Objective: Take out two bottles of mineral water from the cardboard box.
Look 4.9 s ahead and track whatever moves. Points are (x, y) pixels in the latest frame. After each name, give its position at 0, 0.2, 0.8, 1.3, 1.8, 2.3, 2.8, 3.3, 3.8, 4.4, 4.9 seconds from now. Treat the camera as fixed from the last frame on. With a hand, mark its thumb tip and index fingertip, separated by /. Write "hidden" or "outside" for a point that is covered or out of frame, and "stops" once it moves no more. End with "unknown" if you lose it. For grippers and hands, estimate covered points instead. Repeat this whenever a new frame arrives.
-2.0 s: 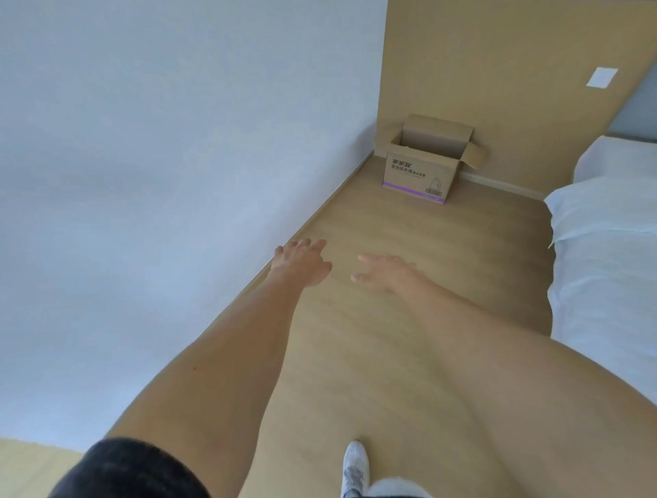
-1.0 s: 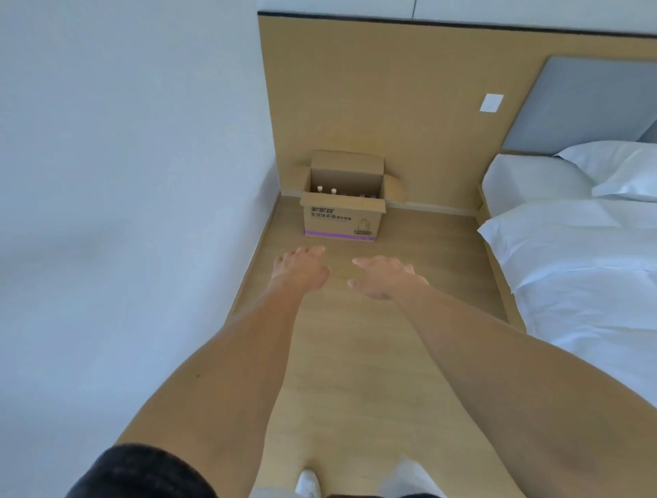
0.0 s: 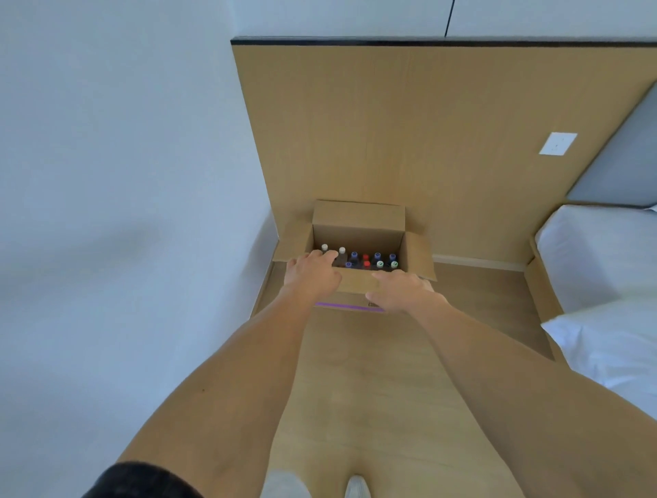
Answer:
left hand: (334, 271)/(334, 253) (343, 243)/(342, 230) (341, 185)/(342, 179) (342, 182)/(341, 181) (347, 199)/(344, 198) (341, 238)/(340, 237) (334, 255)/(332, 253) (330, 262)/(326, 260) (333, 261)/(328, 253) (334, 265)/(330, 257) (333, 272)/(332, 260)
right hand: (368, 292)/(374, 276) (380, 265)/(385, 254) (360, 192)/(370, 187) (368, 191)/(375, 189) (369, 206)/(374, 207) (357, 236)/(362, 237) (350, 259)/(355, 259) (347, 265)/(351, 264) (352, 267)/(356, 265) (362, 266)/(368, 258) (364, 272)/(366, 263)

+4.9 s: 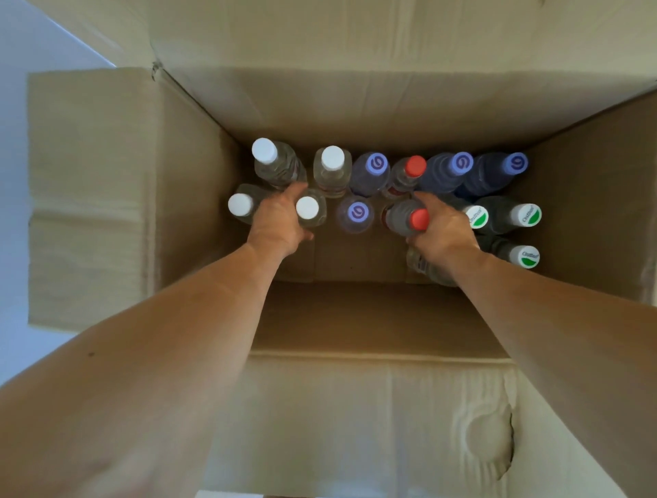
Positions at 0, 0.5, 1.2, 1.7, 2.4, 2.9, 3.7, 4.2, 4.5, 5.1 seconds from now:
white-capped water bottle with red and white label: (310, 209) (314, 209) (332, 178) hidden hidden hidden hidden hidden hidden hidden
red-capped water bottle with red label: (407, 218) (407, 219) (466, 194) hidden hidden hidden hidden hidden hidden hidden
left hand: (312, 235)/(303, 182) (313, 227)/(306, 193) (326, 198)/(350, 139) unknown
right hand: (412, 235)/(417, 190) (403, 236)/(412, 195) (511, 205)/(479, 149) unknown

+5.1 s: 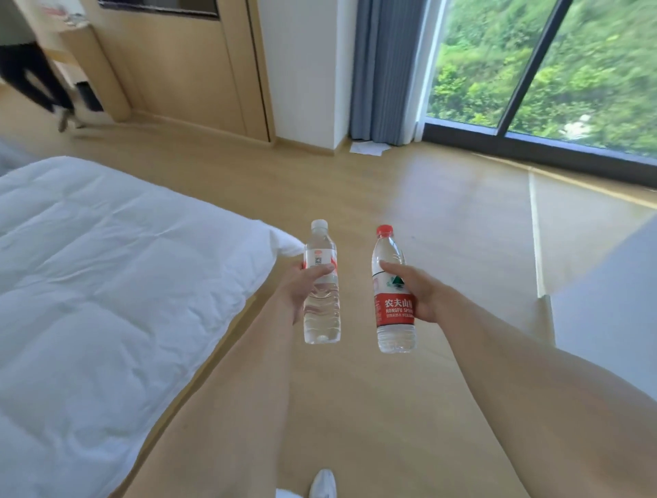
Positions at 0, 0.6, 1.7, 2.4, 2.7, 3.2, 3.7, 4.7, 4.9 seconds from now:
white-capped water bottle with red and white label: (320, 284) (342, 197) (295, 94) (247, 77) (225, 72) (172, 66) (128, 58) (67, 43) (52, 42)
red-capped water bottle with red label: (391, 292) (390, 198) (318, 94) (265, 75) (241, 70) (187, 64) (147, 56) (88, 44) (74, 42)
left hand: (334, 270)/(332, 266) (349, 179)/(344, 189) (298, 81)/(294, 89) (246, 68)/(244, 73) (224, 63)/(222, 68) (174, 62)/(174, 65) (131, 51)/(124, 55) (72, 37)/(66, 43) (56, 35)/(52, 41)
right hand: (374, 268)/(374, 281) (380, 182)/(378, 193) (309, 81)/(311, 97) (257, 66)/(258, 78) (232, 60)/(234, 73) (177, 56)/(180, 67) (137, 47)/(141, 59) (78, 36)/(84, 48) (64, 34)/(70, 46)

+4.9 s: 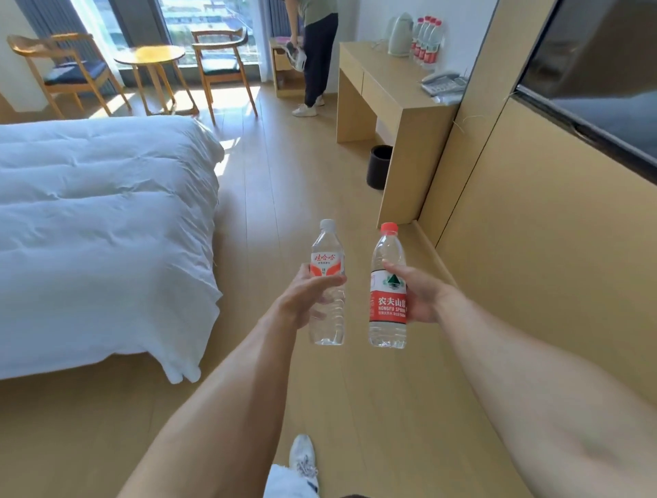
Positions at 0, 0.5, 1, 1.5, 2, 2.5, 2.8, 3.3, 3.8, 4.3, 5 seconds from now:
white-capped water bottle with red and white label: (327, 284) (310, 186) (317, 127) (331, 104) (334, 71) (354, 58) (373, 47) (401, 46) (416, 49) stops
red-capped water bottle with red label: (388, 287) (353, 190) (344, 129) (352, 108) (350, 74) (369, 61) (384, 51) (407, 47) (419, 45) (430, 43) (430, 44)
left hand: (350, 279)/(332, 269) (319, 182)/(313, 180) (324, 123)/(319, 122) (335, 101)/(333, 100) (337, 66)/(338, 69) (357, 52)/(357, 56) (375, 41)/(376, 45) (401, 42)/(405, 43) (412, 46)/(420, 45) (415, 50)/(424, 45) (410, 51)/(420, 41)
right hand: (377, 265)/(372, 280) (348, 174)/(345, 190) (339, 117)/(340, 133) (348, 98)/(351, 111) (349, 66)/(351, 79) (369, 53)/(370, 66) (385, 44)/(385, 57) (411, 42)/(412, 54) (421, 42)/(430, 50) (429, 46)/(438, 46) (427, 49)/(438, 48)

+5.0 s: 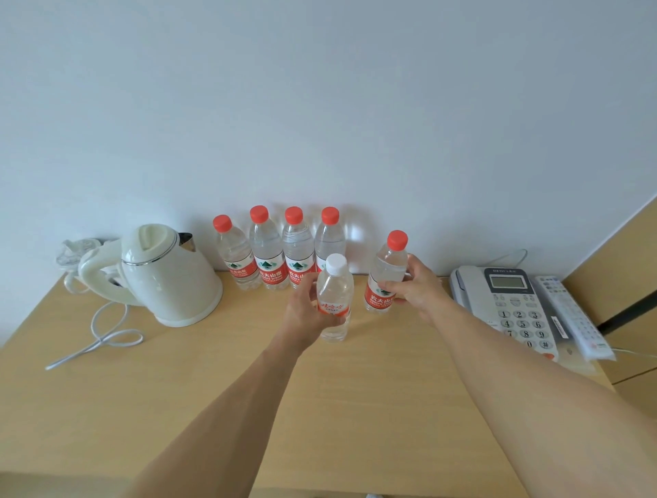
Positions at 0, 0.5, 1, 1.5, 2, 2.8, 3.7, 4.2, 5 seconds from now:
white-capped water bottle with red and white label: (335, 299) (333, 301) (333, 301) (333, 301) (333, 301) (369, 298) (394, 258) (393, 251) (394, 251)
red-capped water bottle with red label: (386, 274) (380, 264) (360, 252) stops
left hand: (345, 321)/(331, 281) (327, 336)/(323, 287) (298, 346)/(298, 307) (302, 346)/(305, 308) (289, 337)/(294, 304) (304, 320)/(309, 294) (302, 320)/(303, 290) (297, 327)/(300, 294) (294, 324)/(297, 291)
right hand: (378, 284)/(388, 259) (370, 275)/(389, 256) (355, 263)/(372, 246) (356, 261)/(373, 243) (368, 284)/(374, 268) (368, 311)/(374, 271) (398, 265)/(403, 232) (395, 255)/(407, 228) (394, 263)/(402, 252)

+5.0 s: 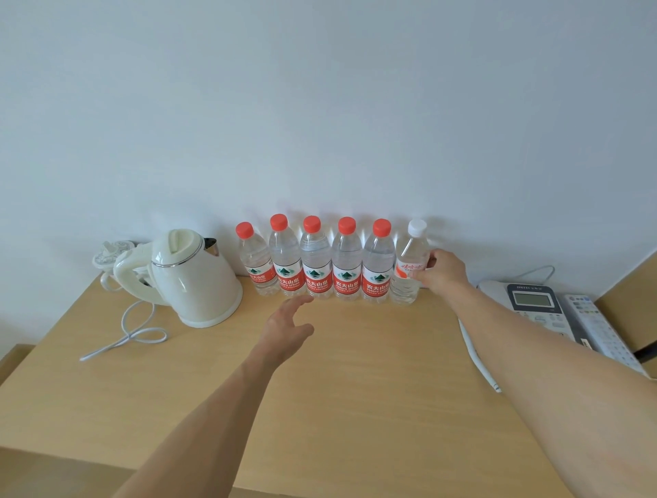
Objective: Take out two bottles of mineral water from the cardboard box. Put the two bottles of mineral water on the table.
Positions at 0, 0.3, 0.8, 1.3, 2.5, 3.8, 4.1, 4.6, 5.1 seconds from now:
left hand: (308, 330)/(313, 298) (303, 333)/(310, 301) (337, 313)/(335, 281) (410, 322)/(416, 285) outside unknown
right hand: (410, 275)/(420, 265) (411, 276)/(422, 262) (419, 289)/(443, 267) (460, 326)/(485, 299) outside unknown

